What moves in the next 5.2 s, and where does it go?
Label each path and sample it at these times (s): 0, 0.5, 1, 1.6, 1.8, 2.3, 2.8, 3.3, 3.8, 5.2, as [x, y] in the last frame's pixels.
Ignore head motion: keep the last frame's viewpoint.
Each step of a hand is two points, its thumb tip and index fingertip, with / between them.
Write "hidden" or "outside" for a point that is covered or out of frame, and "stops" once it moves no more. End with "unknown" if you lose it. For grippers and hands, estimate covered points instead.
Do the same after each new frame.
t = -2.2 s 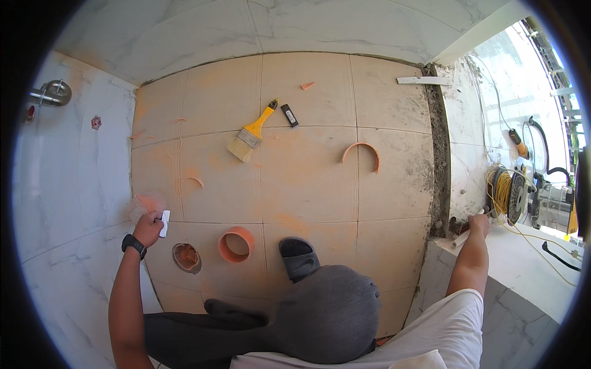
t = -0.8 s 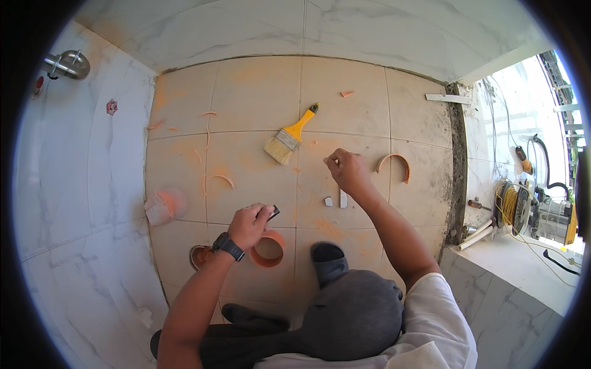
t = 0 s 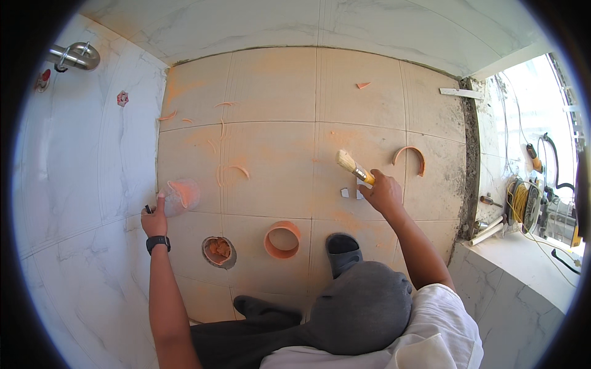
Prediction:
yellow-handled paintbrush: [357, 170] [339, 178] [356, 189] [195, 170] [132, 184] [287, 161] [393, 240] [403, 287] [404, 268] [460, 250]
small black lighter: [148, 209] [159, 206] [160, 202] [176, 185] [166, 189] [196, 181] [201, 180] [399, 108] [271, 227] [248, 265]
clear plastic container with orange contents: [180, 196] [180, 195] [178, 198] [185, 190] [185, 190] [186, 185] [213, 193] [424, 108] [455, 103] [455, 103]
orange PVC pipe coupling: [283, 240] [283, 240] [283, 240] [283, 240] [283, 240] [283, 240] [283, 240] [283, 240] [283, 240] [249, 296]
flat white rectangular strip: [359, 191] [358, 201] [357, 211] [340, 200] [333, 195] [314, 183] [361, 254] [388, 300] [388, 282] hidden
left hand: [162, 195]/[152, 208] [179, 196]/[162, 209] [177, 193]/[156, 203] [173, 196]/[171, 210] [160, 204]/[162, 215] [194, 196]/[176, 202] [214, 203]/[193, 191] [432, 147]/[410, 110] [280, 255]/[278, 209] [229, 357]/[214, 263]
right hand: [361, 187]/[373, 180] [345, 195]/[359, 192] [353, 209]/[362, 209] [232, 195]/[249, 166] [175, 196]/[193, 166] [311, 179]/[331, 169] [381, 258]/[385, 263] [385, 295]/[382, 299] [385, 277]/[386, 280] [444, 275]/[448, 277]

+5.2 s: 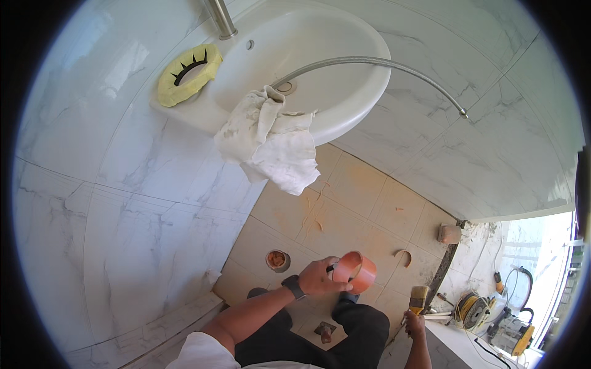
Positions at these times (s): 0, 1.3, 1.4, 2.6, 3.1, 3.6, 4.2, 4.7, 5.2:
yellow-handled paintbrush: [417, 302] [471, 302] [459, 301] [456, 265] [390, 220] [400, 47] [316, 14] [377, 90] [347, 269]
small black lighter: [330, 269] [301, 80] [291, 154] hidden hidden hidden hidden hidden hidden
orange PVC pipe coupling: [356, 272] [309, 77] [301, 71] stops
flat white rectangular strip: hidden hidden hidden outside outside [308, 80] [273, 4] outside outside
left hand: [346, 288]/[336, 260] [344, 85]/[302, 99] [331, 144]/[305, 159] outside outside outside/[250, 363] outside outside [239, 355]/[228, 339]
right hand: [406, 313]/[408, 317] [460, 327]/[461, 329] [448, 327]/[450, 328] [443, 306]/[455, 304] [384, 270]/[398, 272] [377, 73]/[392, 91] [292, 28]/[309, 46] [397, 109]/[402, 105] [376, 291]/[379, 276]

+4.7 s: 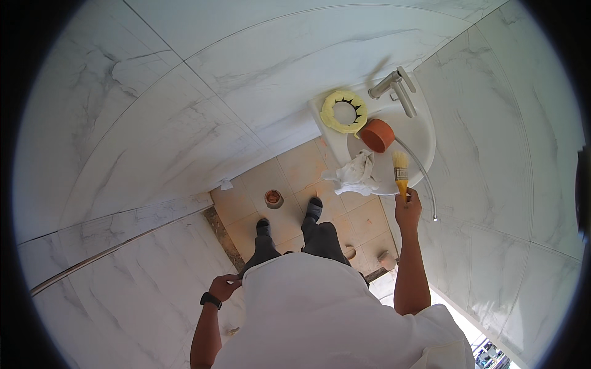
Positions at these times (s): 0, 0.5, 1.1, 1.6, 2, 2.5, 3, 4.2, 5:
yellow-handled paintbrush: [401, 174] [325, 235] [331, 283] [354, 262] [349, 242] [377, 282] [358, 249] [328, 160] [371, 218]
orange half-ring pipe offcut: [352, 249] [352, 249] [352, 249] [352, 249] [346, 246] [369, 282] [400, 289] stops
curved orange pipe sliver: hidden hidden [318, 195] [318, 195] [318, 195] [318, 195] [318, 195] [330, 158] [323, 140]
left hand: [240, 282]/[237, 274] [224, 250]/[218, 236] [251, 250]/[254, 235] [296, 199]/[295, 186] [299, 180]/[301, 171] [298, 171]/[297, 169] [309, 188]/[312, 186] [318, 149]/[321, 148] [315, 133]/[315, 131]
right hand: [400, 191]/[404, 189] [332, 254]/[337, 248] [327, 292]/[324, 298] [345, 268]/[350, 270] [349, 254]/[349, 254] [370, 284]/[367, 288] [357, 255]/[358, 257] [325, 174]/[325, 175] [367, 228]/[369, 228]

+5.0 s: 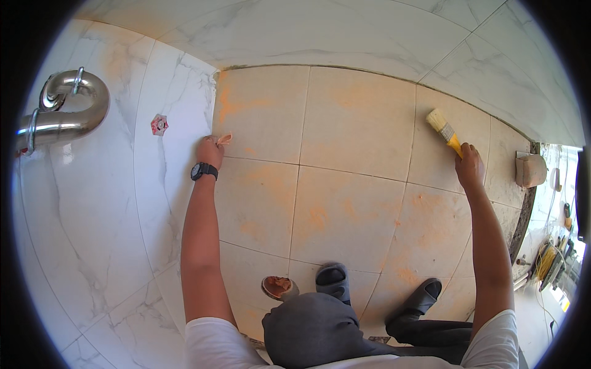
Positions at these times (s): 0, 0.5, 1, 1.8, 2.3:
yellow-handled paintbrush: [447, 132] [438, 216] [553, 208] [421, 204] [392, 193]
curved orange pipe sliver: [223, 140] [228, 149] [507, 197] hidden hidden
long orange pipe shard: [225, 139] [352, 146] [512, 182] hidden hidden
left hand: [219, 142]/[218, 141] [220, 151]/[218, 150] [494, 184]/[490, 172] [276, 253]/[269, 236] [328, 365]/[325, 364]
right hand: [460, 156]/[463, 151] [460, 229]/[464, 225] [545, 226]/[543, 232] [441, 221]/[441, 210] [411, 188]/[406, 183]

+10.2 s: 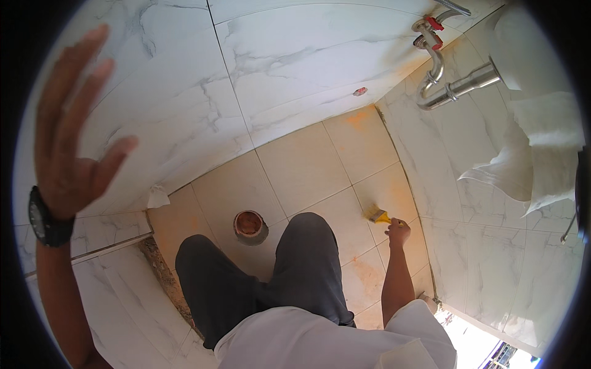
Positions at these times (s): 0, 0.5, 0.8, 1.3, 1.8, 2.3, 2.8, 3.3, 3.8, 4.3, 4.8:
yellow-handled paintbrush: [379, 216] [341, 145] [359, 143] [365, 122] [382, 121] [398, 155] [397, 174] [398, 219] [399, 163] [413, 230] [421, 258]
left hand: [172, 170]/[198, 128] [203, 131]/[227, 104] [205, 117]/[226, 94] [206, 112]/[226, 92] [200, 114]/[223, 91] [190, 122]/[211, 94] [196, 126]/[220, 95] [194, 137]/[216, 102] [230, 167]/[240, 144] [284, 244]/[288, 233] [261, 236]/[261, 219]
right hand: [392, 217]/[392, 219] [359, 152]/[358, 152] [374, 145]/[374, 146] [385, 127]/[384, 129] [395, 116]/[395, 120] [410, 154]/[412, 156] [411, 177]/[408, 178] [412, 225]/[410, 226] [407, 172]/[405, 170] [416, 233]/[415, 234] [420, 260]/[419, 259]

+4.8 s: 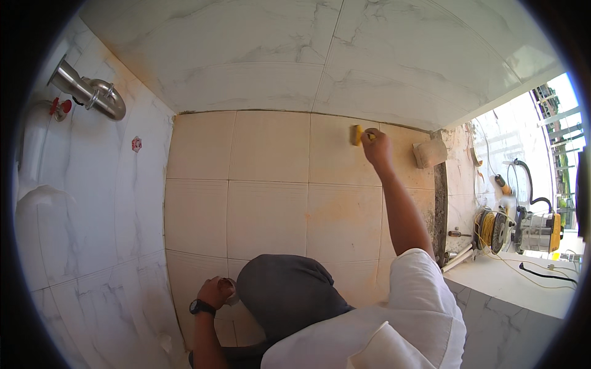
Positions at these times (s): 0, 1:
yellow-handled paintbrush: [359, 136] [381, 185]
left hand: [231, 290]/[221, 279] [251, 310]/[235, 291]
right hand: [359, 137]/[360, 138] [371, 192]/[374, 188]

